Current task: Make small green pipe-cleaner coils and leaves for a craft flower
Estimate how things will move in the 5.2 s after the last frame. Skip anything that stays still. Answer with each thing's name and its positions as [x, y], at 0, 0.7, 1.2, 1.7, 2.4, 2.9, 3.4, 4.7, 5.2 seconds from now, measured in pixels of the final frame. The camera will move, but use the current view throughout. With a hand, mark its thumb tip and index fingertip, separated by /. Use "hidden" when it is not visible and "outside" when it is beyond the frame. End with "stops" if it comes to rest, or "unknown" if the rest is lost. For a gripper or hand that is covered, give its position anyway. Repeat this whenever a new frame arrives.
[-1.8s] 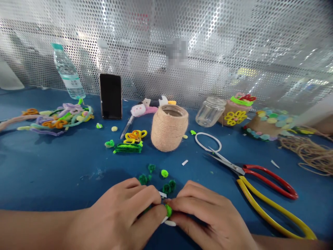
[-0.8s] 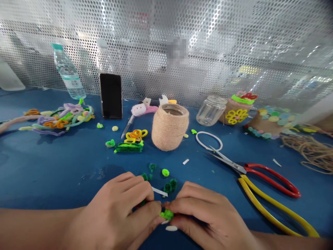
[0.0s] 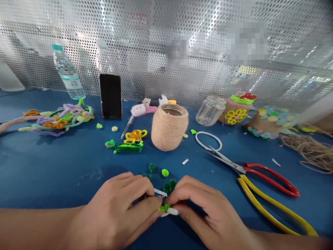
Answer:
light green pipe-cleaner coil: [165, 208] [171, 199] [170, 207] [170, 199] [168, 209] [169, 215] [167, 214] [171, 206] [167, 221]
left hand: [159, 204]/[158, 209] [162, 203]/[167, 204] [161, 206]/[166, 207] [161, 205]/[164, 206] [158, 210]/[162, 213] [159, 213]/[158, 220] [161, 213]/[156, 218] [157, 204]/[164, 210] [162, 207]/[165, 210]
right hand: [175, 202]/[170, 211] [173, 204]/[171, 201] [177, 204]/[172, 212] [177, 203]/[171, 200] [167, 228]/[167, 213] [169, 224]/[164, 221] [178, 214]/[168, 219] [175, 206]/[176, 218] [176, 216]/[176, 231]

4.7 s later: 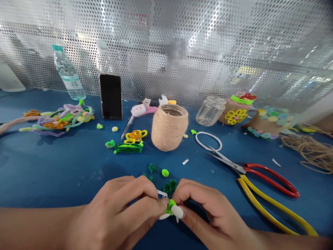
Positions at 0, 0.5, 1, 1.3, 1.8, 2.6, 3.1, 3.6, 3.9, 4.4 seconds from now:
light green pipe-cleaner coil: [171, 206] [167, 221] [168, 202] [169, 200] [166, 213] [167, 233] [168, 249] [149, 164] stops
left hand: [157, 204]/[164, 210] [162, 207]/[165, 210] [158, 200]/[164, 206] [161, 203]/[171, 202] [161, 209]/[168, 210] [154, 213]/[167, 218] [159, 248]/[167, 236] [147, 162]/[152, 154] [130, 137]/[137, 135] unknown
right hand: [175, 206]/[176, 218] [176, 216]/[176, 231] [174, 210]/[177, 218] [178, 205]/[178, 218] [173, 217]/[179, 222] [170, 208]/[174, 222] [173, 234]/[179, 241] [183, 188]/[172, 180] [181, 189]/[170, 181] [182, 191]/[170, 184]

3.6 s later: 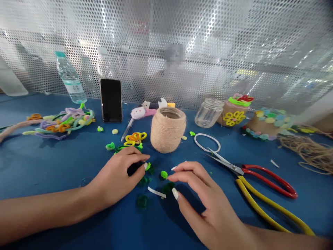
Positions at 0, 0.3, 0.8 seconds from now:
left hand: [146, 163]/[151, 156] [129, 140]/[136, 137] unknown

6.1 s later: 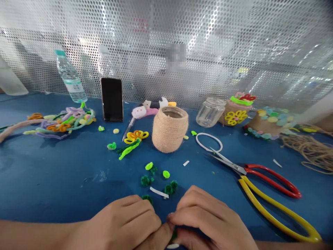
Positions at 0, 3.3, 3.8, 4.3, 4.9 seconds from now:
dark green pipe-cleaner piece: [174, 235] [171, 224] [173, 216] [171, 228] [171, 221]
left hand: [162, 245]/[167, 238] [158, 224]/[163, 231] [162, 223]/[156, 234] [161, 228]/[154, 240] [155, 215]/[169, 216]

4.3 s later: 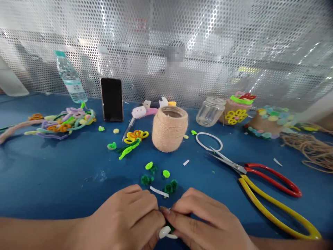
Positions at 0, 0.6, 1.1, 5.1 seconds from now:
dark green pipe-cleaner piece: [171, 226] [171, 219] [172, 220] [169, 226]
left hand: [161, 226]/[154, 239] [155, 214]/[169, 215] [155, 210]/[167, 210] unknown
right hand: [175, 214]/[165, 225] [175, 219]/[171, 237] [182, 223]/[174, 218] [176, 231]/[161, 223]

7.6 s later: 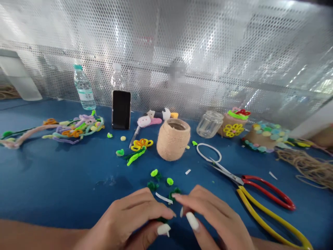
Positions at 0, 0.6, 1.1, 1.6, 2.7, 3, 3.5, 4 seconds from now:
left hand: [159, 220]/[175, 218] [114, 166]/[122, 171] [117, 160]/[124, 166] [117, 160]/[125, 165] [122, 177]/[128, 184] [133, 187]/[142, 187] [155, 209]/[157, 201] [151, 203]/[153, 208]

